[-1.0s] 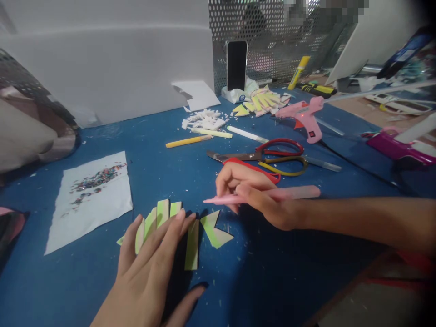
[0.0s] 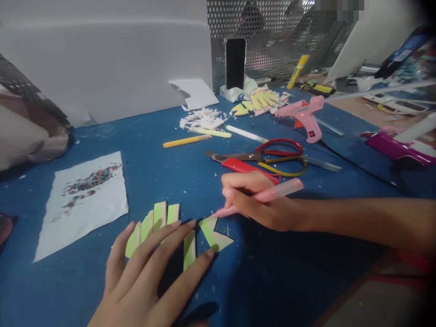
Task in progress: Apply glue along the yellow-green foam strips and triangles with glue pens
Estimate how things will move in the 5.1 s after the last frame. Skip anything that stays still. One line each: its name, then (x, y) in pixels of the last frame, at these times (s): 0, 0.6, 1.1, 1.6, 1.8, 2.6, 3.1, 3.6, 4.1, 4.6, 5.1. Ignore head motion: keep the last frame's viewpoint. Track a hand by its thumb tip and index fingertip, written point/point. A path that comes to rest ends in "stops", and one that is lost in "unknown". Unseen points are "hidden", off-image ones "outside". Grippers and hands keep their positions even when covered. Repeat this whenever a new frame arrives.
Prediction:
pink glue pen: (260, 198) (263, 200) (263, 201) (268, 188) (265, 191) (263, 190) (261, 191) (263, 205) (265, 210) (260, 205) (256, 199)
left hand: (200, 314)/(208, 250) (203, 322)/(208, 255) (201, 313)/(210, 256) (199, 322)/(202, 263) (203, 326)/(209, 257) outside/(209, 256) (201, 323)/(207, 257) outside/(207, 259) (198, 323)/(207, 258) (196, 312)/(208, 257) (198, 318)/(208, 256)
right hand: (217, 197)/(248, 206) (223, 199)/(252, 207) (223, 199)/(252, 208) (231, 183)/(249, 204) (228, 185)/(246, 208) (225, 185)/(244, 208) (225, 187)/(247, 208) (223, 206)/(248, 214) (223, 214)/(246, 217) (220, 211)/(244, 215) (219, 204)/(247, 210)

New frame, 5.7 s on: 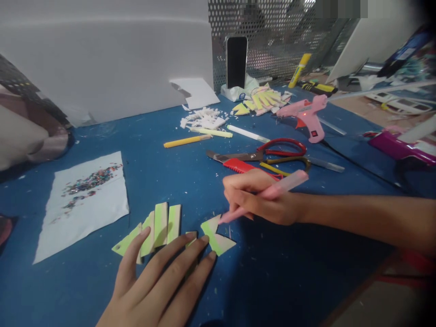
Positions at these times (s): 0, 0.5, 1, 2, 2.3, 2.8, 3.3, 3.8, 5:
left hand: (199, 313)/(211, 256) (200, 322)/(210, 257) (199, 307)/(210, 255) (203, 318)/(209, 256) (202, 319)/(209, 256) (200, 321)/(210, 256) (203, 314)/(211, 254) (201, 324)/(210, 257) (201, 316)/(208, 257)
right hand: (221, 198)/(248, 211) (227, 191)/(245, 216) (223, 203)/(251, 220) (231, 187)/(257, 223) (231, 190)/(259, 226) (233, 187)/(260, 225) (234, 188)/(260, 223) (232, 186)/(253, 221) (228, 191)/(251, 223)

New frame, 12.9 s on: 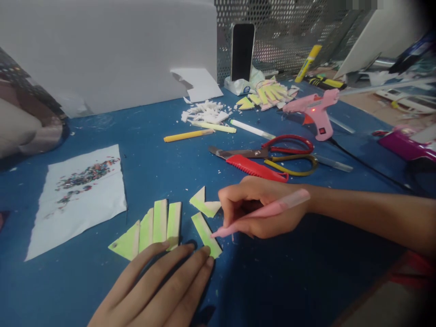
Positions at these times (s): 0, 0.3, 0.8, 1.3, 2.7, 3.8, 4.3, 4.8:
pink glue pen: (262, 213) (262, 214) (267, 223) (265, 214) (258, 211) (261, 212) (262, 213) (257, 208)
right hand: (232, 241)/(237, 231) (234, 239)/(235, 232) (239, 246)/(248, 238) (232, 246)/(232, 235) (229, 246)/(234, 238) (230, 248)/(238, 240) (228, 244)/(241, 239) (221, 237)/(225, 226)

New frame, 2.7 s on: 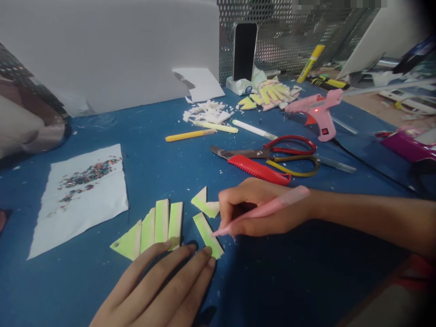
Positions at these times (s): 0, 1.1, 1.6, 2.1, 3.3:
pink glue pen: (261, 212) (264, 213) (264, 214) (260, 209) (252, 203)
right hand: (231, 247)/(236, 239) (232, 249)/(240, 241) (231, 244)/(243, 240) (223, 237)/(227, 227) (224, 217)/(218, 212)

